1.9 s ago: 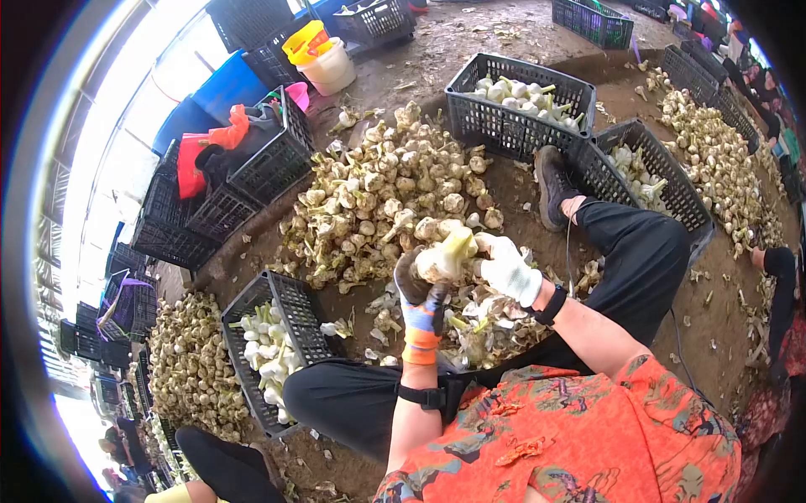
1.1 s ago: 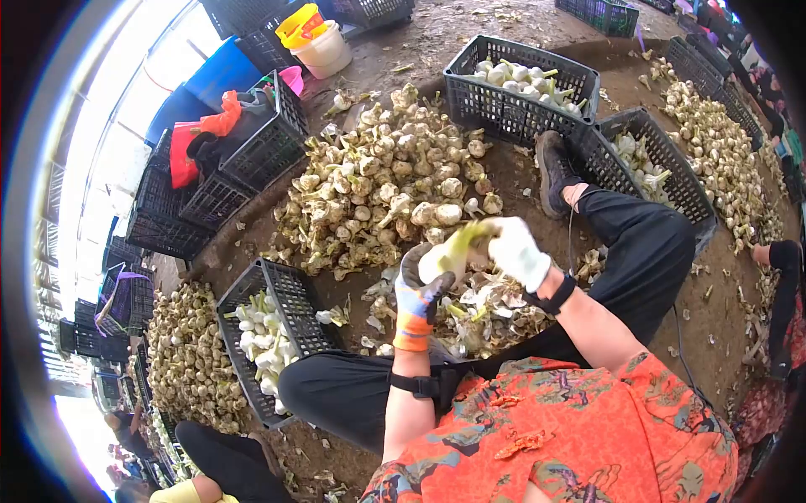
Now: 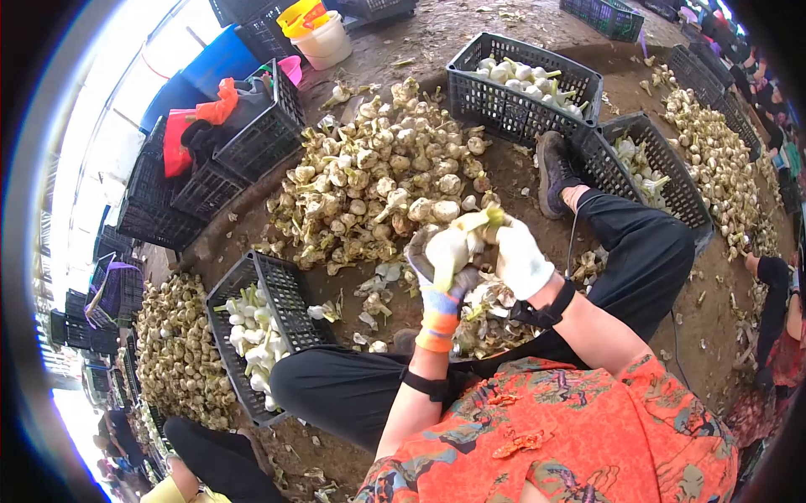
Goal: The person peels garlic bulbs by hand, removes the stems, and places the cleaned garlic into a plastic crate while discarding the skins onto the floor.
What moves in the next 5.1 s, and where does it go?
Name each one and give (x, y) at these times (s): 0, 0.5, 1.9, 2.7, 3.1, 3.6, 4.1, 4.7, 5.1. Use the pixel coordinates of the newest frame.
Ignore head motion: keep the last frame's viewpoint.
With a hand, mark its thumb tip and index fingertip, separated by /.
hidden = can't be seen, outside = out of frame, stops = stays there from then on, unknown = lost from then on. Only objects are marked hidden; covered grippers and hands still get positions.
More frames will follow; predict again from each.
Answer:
garlic bulb with stem: (447, 249) (450, 267) (507, 105) hidden hidden hidden hidden hidden hidden
garlic bulb with stem: (422, 210) (422, 210) (422, 210) (447, 225) (441, 249) (445, 246) (461, 260) (446, 253) (414, 262)
left hand: (480, 261)/(424, 230) (471, 278)/(436, 244) (389, 262)/(385, 254) (462, 248)/(427, 215) (464, 270)/(425, 238) (433, 254)/(438, 239) (460, 281)/(444, 231) (456, 261)/(427, 237) (376, 261)/(402, 238)
right hand: (485, 230)/(470, 221) (484, 254)/(473, 240) (512, 138)/(491, 136) (475, 220)/(461, 227) (453, 250)/(444, 239) (482, 252)/(479, 235) (522, 231)/(526, 222) (472, 252)/(473, 244) (504, 251)/(513, 244)

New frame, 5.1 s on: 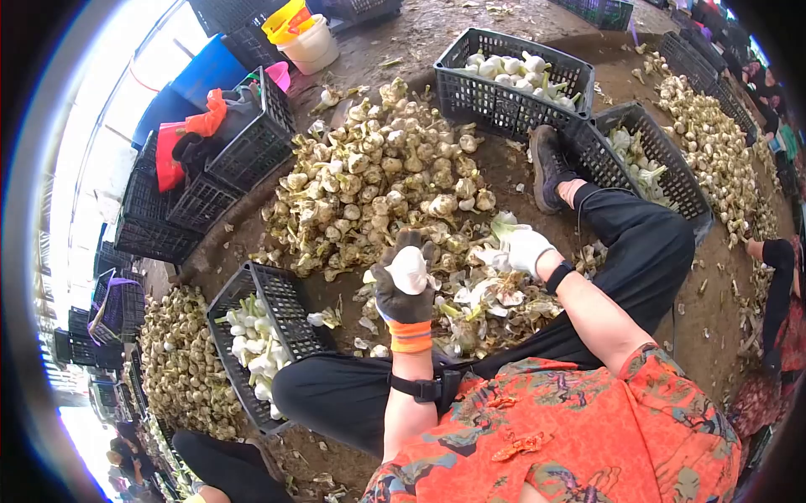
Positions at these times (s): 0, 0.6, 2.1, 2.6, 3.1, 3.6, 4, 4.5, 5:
garlic bulb with stem: (443, 204) (443, 204) (440, 249) (443, 269) (444, 259) (428, 262) (427, 257) (422, 258) hidden
left hand: (368, 270)/(393, 246) (392, 252)/(391, 245) (448, 266)/(418, 240) (467, 291)/(428, 242) (453, 267)/(427, 245) (404, 266)/(408, 246) (398, 253)/(421, 241) (400, 254)/(409, 245) (392, 254)/(387, 248)
right hand: (499, 251)/(509, 243) (449, 179)/(448, 183) (472, 260)/(462, 246) (500, 232)/(502, 211) (472, 251)/(471, 247) (501, 229)/(508, 227) (457, 251)/(447, 229) (476, 258)/(472, 249) (494, 209)/(491, 211)

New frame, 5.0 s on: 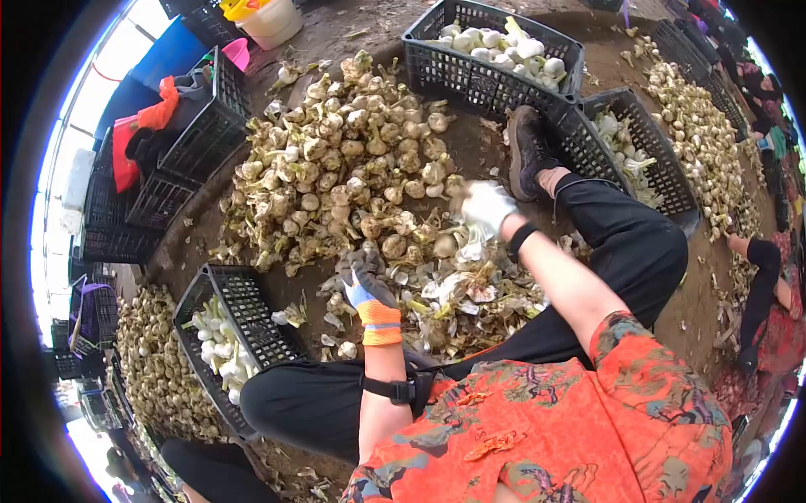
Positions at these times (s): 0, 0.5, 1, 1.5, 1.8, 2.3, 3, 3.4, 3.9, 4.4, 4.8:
garlic bulb with stem: hidden (403, 262) (403, 272) (395, 264) (403, 267) (396, 264) (394, 277) (411, 294) (400, 271) (402, 254) (383, 258)
left hand: (352, 258)/(346, 249) (381, 258)/(397, 250) (423, 290)/(384, 255) (415, 289)/(380, 255) (416, 285)/(390, 256) (362, 286)/(365, 254) (409, 287)/(388, 258) (446, 303)/(387, 249) (387, 276)/(375, 256) (368, 256)/(387, 238) (349, 250)/(370, 233)
right hand: (466, 203)/(462, 203) (433, 281)/(412, 279) (402, 271)/(396, 249) (428, 272)/(409, 250) (418, 264)/(408, 248) (420, 269)/(409, 254) (444, 258)/(421, 252) (434, 290)/(425, 269) (433, 265)/(433, 256) (431, 244)/(423, 244) (451, 248)/(454, 236)

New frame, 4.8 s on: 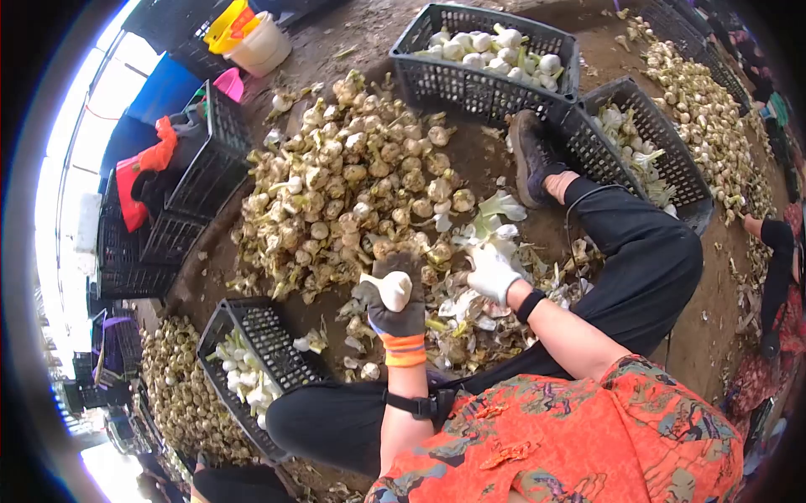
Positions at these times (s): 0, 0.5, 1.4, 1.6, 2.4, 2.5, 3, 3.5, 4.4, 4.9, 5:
garlic bulb with stem: (463, 200) (463, 200) (447, 214) (414, 253) (407, 298) (407, 297) (405, 318) (420, 327) (367, 302) (377, 315) (359, 327)
left hand: (359, 285)/(377, 266) (373, 279)/(392, 271) (429, 269)/(394, 246) (428, 271)/(397, 245) (393, 321)/(376, 287) (402, 318)/(384, 286) (420, 326)/(376, 286) (454, 340)/(412, 294) (337, 313)/(348, 292) (351, 322)/(362, 312) (329, 334)/(336, 321)
right hand: (462, 268)/(464, 255) (438, 277)/(445, 275) (453, 205)/(449, 203) (426, 242)/(418, 237) (429, 303)/(417, 287) (435, 300)/(425, 282) (473, 258)/(480, 235) (436, 326)/(432, 313) (452, 263)/(453, 258) (388, 310)/(383, 311) (419, 335)/(419, 330)

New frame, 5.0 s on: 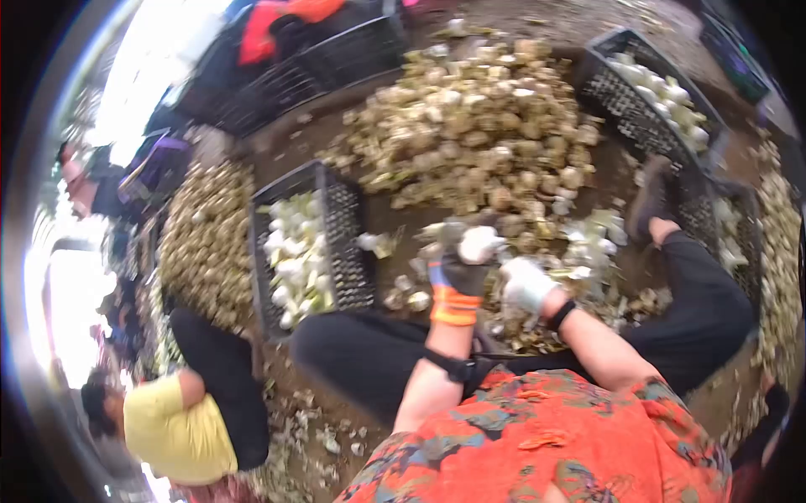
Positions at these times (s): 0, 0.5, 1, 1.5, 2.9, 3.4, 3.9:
garlic bulb with stem: hidden (547, 228) (519, 226) (533, 238) (554, 273) (563, 277) (529, 248)
left hand: (449, 234)/(463, 225) (388, 237)/(398, 222) (531, 247)/(504, 203) (537, 257)/(516, 216) (567, 295)/(555, 226) (582, 299)/(567, 232) (490, 220)/(519, 231)
right hand: (507, 286)/(506, 282) (554, 233)/(554, 219) (546, 233)/(534, 217) (555, 253)/(546, 231) (572, 279)/(574, 271) (579, 270)/(581, 258) (585, 264)/(593, 258)

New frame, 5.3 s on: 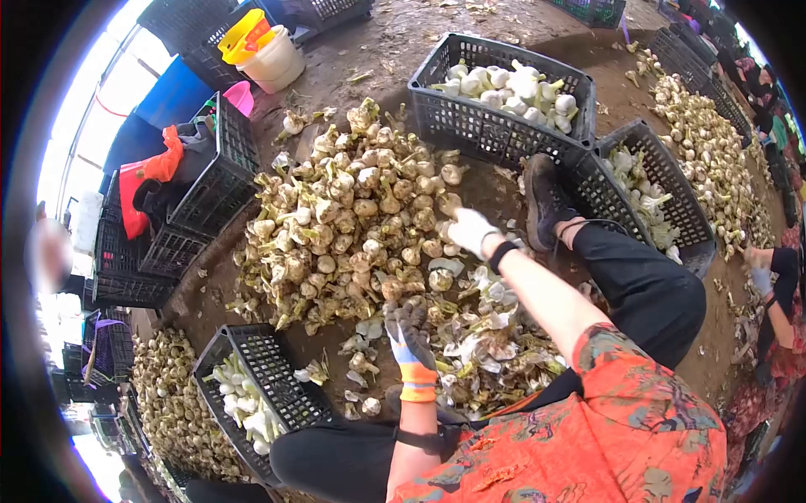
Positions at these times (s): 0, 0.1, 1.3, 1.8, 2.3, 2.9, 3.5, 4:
garlic bulb with stem: (446, 230) (442, 232) (426, 353) (421, 342) (433, 341) (446, 330) (446, 362) (452, 368)
left hand: (397, 317)/(392, 302) (402, 316)/(395, 304) (452, 376)/(402, 352) (439, 366)/(390, 341) (460, 367)/(423, 356) (450, 357)/(430, 328) (465, 389)/(439, 342) (481, 389)/(452, 340)
right hand: (448, 223)/(454, 217) (438, 233)/(450, 223) (451, 383)/(429, 364) (458, 371)/(442, 349) (465, 356)/(449, 340) (464, 349)/(458, 331) (515, 285)/(506, 285) (480, 377)/(476, 367)

